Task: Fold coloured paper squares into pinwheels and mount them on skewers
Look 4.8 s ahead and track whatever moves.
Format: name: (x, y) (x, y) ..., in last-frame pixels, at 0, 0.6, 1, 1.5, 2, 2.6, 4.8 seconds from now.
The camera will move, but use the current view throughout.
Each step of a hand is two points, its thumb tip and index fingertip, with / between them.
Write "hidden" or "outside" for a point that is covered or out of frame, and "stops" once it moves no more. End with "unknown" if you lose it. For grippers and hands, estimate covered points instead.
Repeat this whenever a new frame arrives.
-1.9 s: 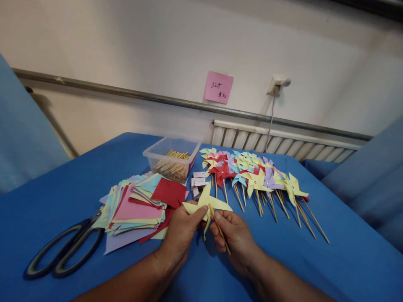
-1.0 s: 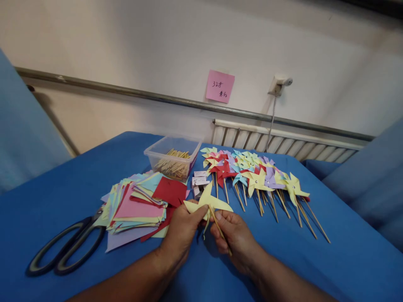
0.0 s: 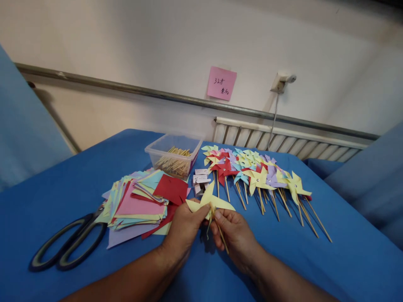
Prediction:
yellow paper pinwheel on a skewer: (210, 205) (210, 204) (210, 204) (210, 203) (212, 203) (218, 199) (261, 171)
left hand: (212, 204)/(209, 212) (213, 204)/(209, 212) (213, 204)/(210, 212) (213, 204)/(208, 205) (213, 206)/(208, 203) (213, 205)/(211, 196) (213, 192)/(209, 190)
right hand: (216, 210)/(210, 226) (215, 211)/(213, 229) (215, 211)/(213, 227) (214, 211)/(213, 224) (215, 210)/(218, 218) (225, 200)/(223, 215) (263, 195)/(265, 202)

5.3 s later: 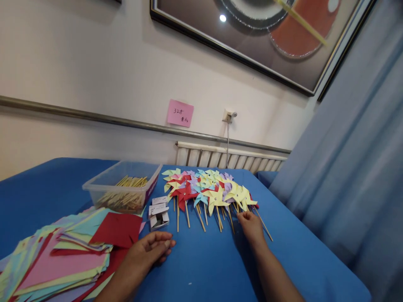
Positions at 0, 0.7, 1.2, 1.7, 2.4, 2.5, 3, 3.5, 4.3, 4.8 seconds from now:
yellow paper pinwheel on a skewer: (226, 196) (238, 195) (236, 197) stops
red paper square: (118, 229) (118, 229) (118, 229) (118, 229) (127, 230) (130, 224) (181, 231) (173, 235) (163, 236) (155, 240)
left hand: (174, 237)/(171, 238) (178, 247)/(176, 247) (171, 255)/(173, 255) (171, 265)/(174, 268) (128, 237)/(137, 236) (130, 229)/(137, 225) (168, 254)/(175, 259) (161, 249)/(167, 234) (159, 232)/(159, 238) (154, 229)/(156, 233)

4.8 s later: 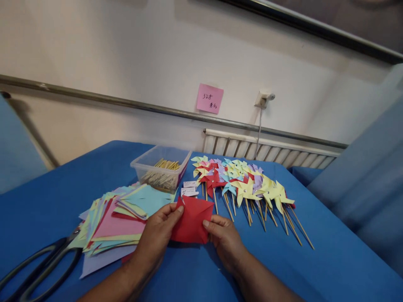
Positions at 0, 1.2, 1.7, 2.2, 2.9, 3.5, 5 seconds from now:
red paper square: (191, 221) (183, 225) (186, 223) (188, 226) (191, 223) (195, 219) (197, 224)
left hand: (186, 207)/(187, 210) (188, 213)/(192, 209) (191, 214)/(196, 213) (190, 214)/(196, 216) (194, 218)/(197, 218) (199, 221)/(199, 221) (200, 227)/(201, 223)
right hand: (204, 223)/(202, 227) (200, 247)/(191, 224) (197, 239)/(193, 239) (202, 234)/(202, 240) (199, 232)/(205, 240) (200, 232)/(205, 239) (208, 222)/(216, 209)

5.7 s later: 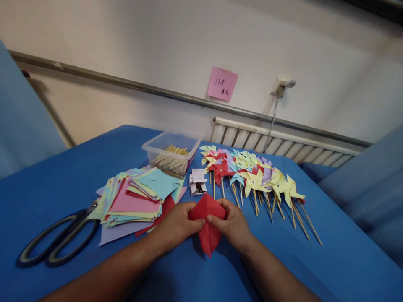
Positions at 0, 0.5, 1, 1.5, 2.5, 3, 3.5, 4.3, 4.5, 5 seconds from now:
red paper square: (207, 221) (207, 213) (196, 202) (198, 205) (200, 209) (201, 208) (202, 208) (204, 210) (206, 220) (205, 227)
left hand: (210, 221)/(210, 219) (211, 213)/(211, 214) (195, 199)/(198, 197) (201, 204)/(197, 211) (209, 211)/(201, 215) (208, 209)/(203, 215) (209, 210)/(202, 214) (208, 210)/(206, 207) unknown
right hand: (207, 217)/(211, 209) (211, 208)/(213, 203) (211, 225)/(201, 212) (206, 220)/(204, 220) (212, 215)/(213, 221) (211, 215)/(212, 221) (211, 214)/(212, 221) (219, 204)/(216, 202) (217, 210)/(213, 204) (204, 228)/(205, 210)

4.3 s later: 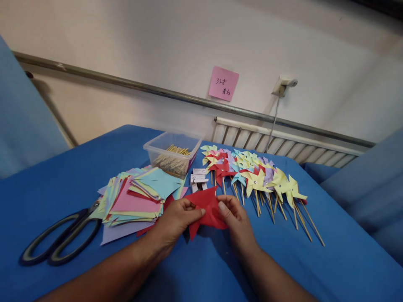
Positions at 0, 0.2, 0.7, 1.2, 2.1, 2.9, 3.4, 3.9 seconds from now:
red paper square: (205, 211) (207, 220) (206, 227) (212, 207) (200, 201) (202, 205) (203, 210) (203, 211)
right hand: (220, 205)/(217, 202) (218, 210)/(214, 204) (205, 228)/(206, 210) (215, 205)/(220, 198) (220, 204)/(223, 196) (208, 217)/(206, 220) (211, 213)/(214, 219) (210, 213)/(212, 218)

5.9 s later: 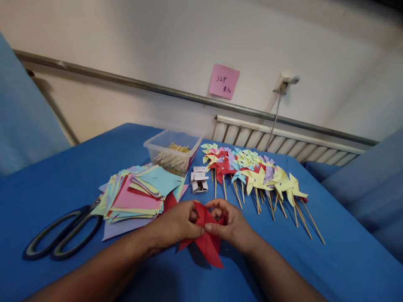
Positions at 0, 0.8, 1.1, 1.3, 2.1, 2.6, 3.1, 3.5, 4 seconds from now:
red paper square: (204, 230) (209, 209) (207, 210) (201, 204) (201, 206) (202, 208) stops
right hand: (205, 228)/(206, 209) (213, 204)/(218, 201) (214, 204)/(215, 199) (218, 208)/(220, 193) (210, 212)/(211, 218) (209, 216)/(212, 221) stops

